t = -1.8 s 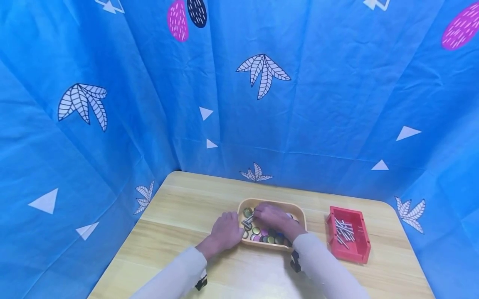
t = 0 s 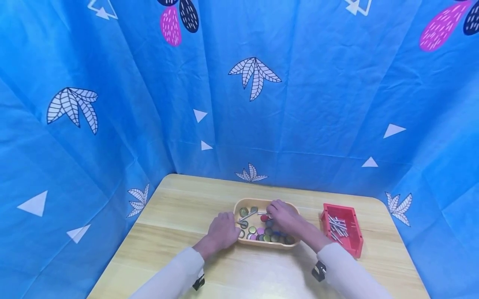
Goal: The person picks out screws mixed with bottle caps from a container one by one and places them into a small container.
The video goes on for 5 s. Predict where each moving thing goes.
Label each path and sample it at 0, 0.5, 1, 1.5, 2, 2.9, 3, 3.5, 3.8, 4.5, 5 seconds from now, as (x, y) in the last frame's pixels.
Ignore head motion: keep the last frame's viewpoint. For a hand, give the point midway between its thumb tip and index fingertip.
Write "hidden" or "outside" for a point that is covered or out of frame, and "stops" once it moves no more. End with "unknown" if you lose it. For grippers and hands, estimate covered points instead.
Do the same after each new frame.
silver screw: (263, 213) (280, 214) (296, 213) (314, 216) (329, 217) (335, 221) (334, 222) hidden hidden hidden hidden
right hand: (267, 218) (283, 218) (297, 216) (317, 221) (335, 224) (341, 230) (341, 230) (340, 229) (333, 223) (283, 205) (253, 213)

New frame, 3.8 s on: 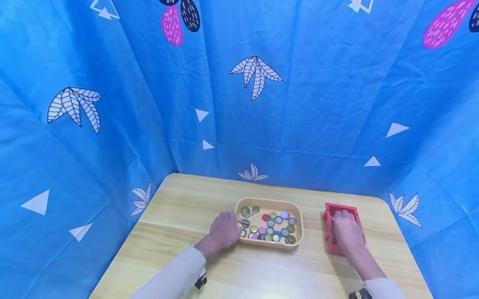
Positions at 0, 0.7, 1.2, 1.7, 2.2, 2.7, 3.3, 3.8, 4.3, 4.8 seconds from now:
silver screw: (243, 223) (243, 223) (243, 223) (243, 223) (243, 224) (250, 221) (258, 218) (281, 216) (307, 214) (327, 218)
right hand: (335, 223) (284, 205) (254, 213) (242, 222) (244, 226) (243, 225) (259, 223) (280, 217) (305, 216) (327, 222)

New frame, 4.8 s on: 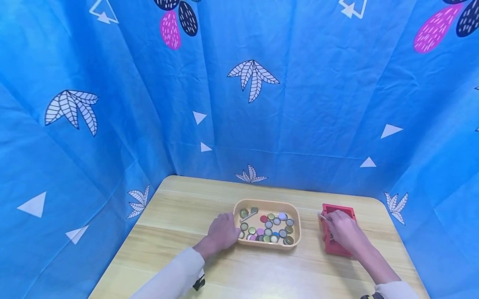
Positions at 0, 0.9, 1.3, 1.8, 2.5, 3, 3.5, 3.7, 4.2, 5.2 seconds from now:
silver screw: (324, 218) (334, 230) hidden hidden hidden hidden hidden hidden hidden hidden
right hand: (324, 222) (341, 236) (337, 235) (337, 226) (290, 209) (260, 215) (246, 218) (246, 222) (248, 224) (258, 221)

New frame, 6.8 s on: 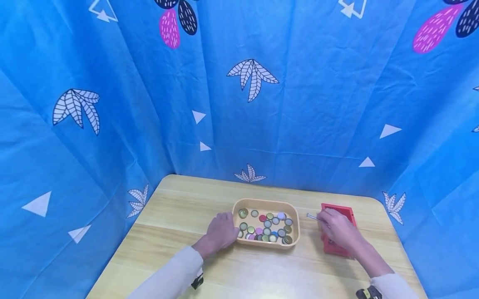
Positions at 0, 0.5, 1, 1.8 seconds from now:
silver screw: (314, 216) (326, 218) (334, 220) hidden
right hand: (315, 223) (328, 222) (338, 227) unknown

